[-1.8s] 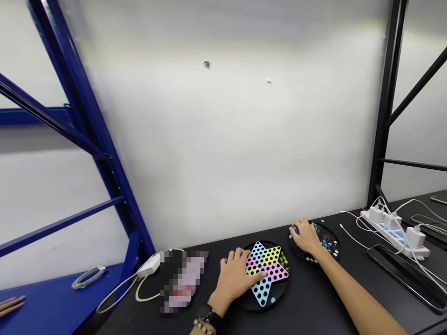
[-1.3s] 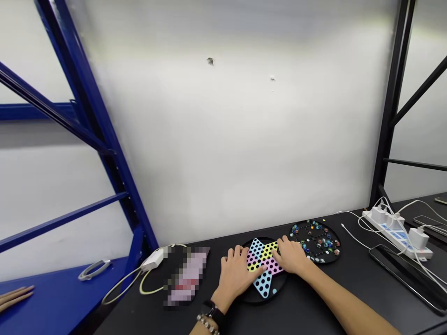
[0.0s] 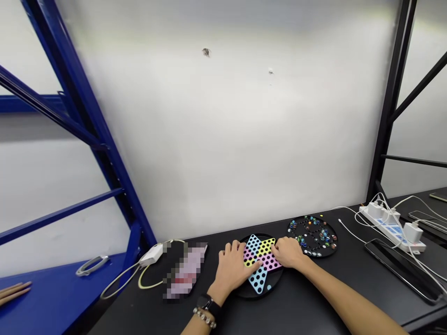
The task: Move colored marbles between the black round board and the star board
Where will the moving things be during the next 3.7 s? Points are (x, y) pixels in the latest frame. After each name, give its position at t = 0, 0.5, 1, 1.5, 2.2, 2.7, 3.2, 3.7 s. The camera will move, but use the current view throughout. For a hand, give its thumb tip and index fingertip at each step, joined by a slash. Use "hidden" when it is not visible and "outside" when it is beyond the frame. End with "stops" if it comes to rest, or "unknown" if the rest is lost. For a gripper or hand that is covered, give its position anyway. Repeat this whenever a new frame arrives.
multicolored star game board: (256, 265) (257, 265) (259, 265) (249, 254) (251, 252) stops
left hand: (259, 258)/(247, 246) (260, 259)/(247, 247) (260, 258)/(250, 244) (278, 279)/(279, 266) (274, 275)/(278, 264) (275, 273)/(280, 260) (276, 273)/(280, 267) (276, 273)/(279, 272)
right hand: (272, 243)/(278, 254) (280, 236)/(284, 249) (297, 221)/(297, 222) (269, 265)/(266, 243) (268, 264)/(266, 245) (307, 225)/(304, 226) (296, 224)/(297, 226) (316, 209)/(314, 215)

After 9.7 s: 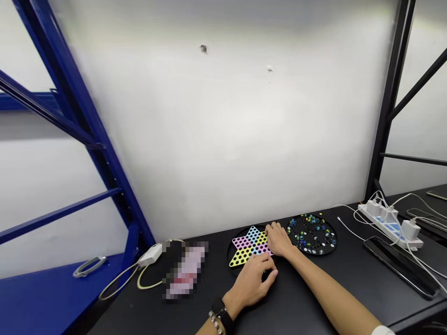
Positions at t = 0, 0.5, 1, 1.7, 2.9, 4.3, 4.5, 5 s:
right hand: (272, 236)/(267, 236) (281, 233)/(286, 234) (281, 248)/(281, 250) (276, 234)/(274, 230) (302, 217)/(301, 216) (308, 219)/(307, 219) (308, 224)/(305, 218) (297, 224)/(296, 219)

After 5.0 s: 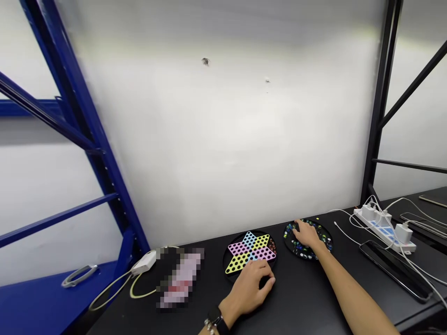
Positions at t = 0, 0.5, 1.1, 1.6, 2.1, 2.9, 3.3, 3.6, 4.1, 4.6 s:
right hand: (295, 229)/(294, 224) (299, 212)/(294, 218) (288, 249)/(289, 246) (292, 249)/(292, 247) (306, 218)/(310, 225) (319, 215)/(320, 217) (319, 210)/(321, 216) (319, 222)/(322, 229) (317, 235)/(318, 233) (321, 215)/(320, 221)

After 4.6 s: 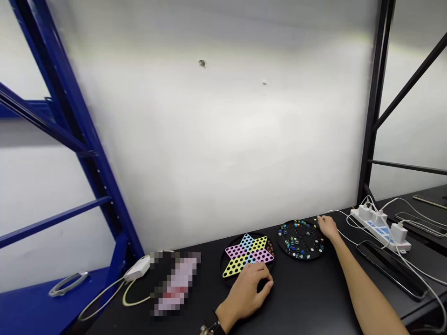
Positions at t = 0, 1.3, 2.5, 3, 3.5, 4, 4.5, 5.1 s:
left hand: (270, 282)/(272, 286) (269, 274)/(269, 283) (260, 270)/(261, 283) (253, 263)/(254, 276) (256, 269)/(262, 267) (258, 271)/(266, 270) (256, 268)/(264, 270) (257, 279)/(262, 279)

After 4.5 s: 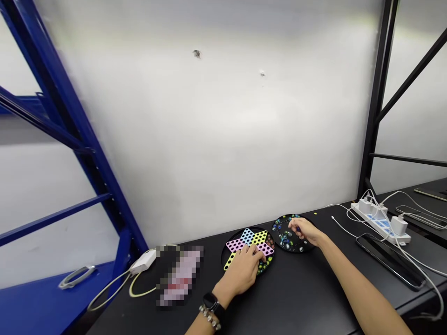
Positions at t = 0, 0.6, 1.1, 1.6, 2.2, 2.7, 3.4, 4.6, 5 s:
handful of dark blue marbles: hidden hidden hidden hidden hidden hidden (269, 258) hidden (299, 221)
left hand: (257, 260)/(265, 263) (257, 271)/(262, 271) (276, 268)/(279, 265) (262, 257)/(261, 264) (257, 253)/(256, 261) (257, 254)/(257, 261) (263, 259)/(273, 252) (264, 260)/(269, 256) (263, 259)/(269, 257)
right hand: (291, 223)/(291, 227) (295, 228)/(294, 231) (301, 226)/(299, 224) (284, 219)/(284, 218) (276, 231)/(276, 233) (257, 268)/(255, 269) (271, 236)/(264, 254) (286, 235)/(282, 237) (297, 213)/(293, 220)

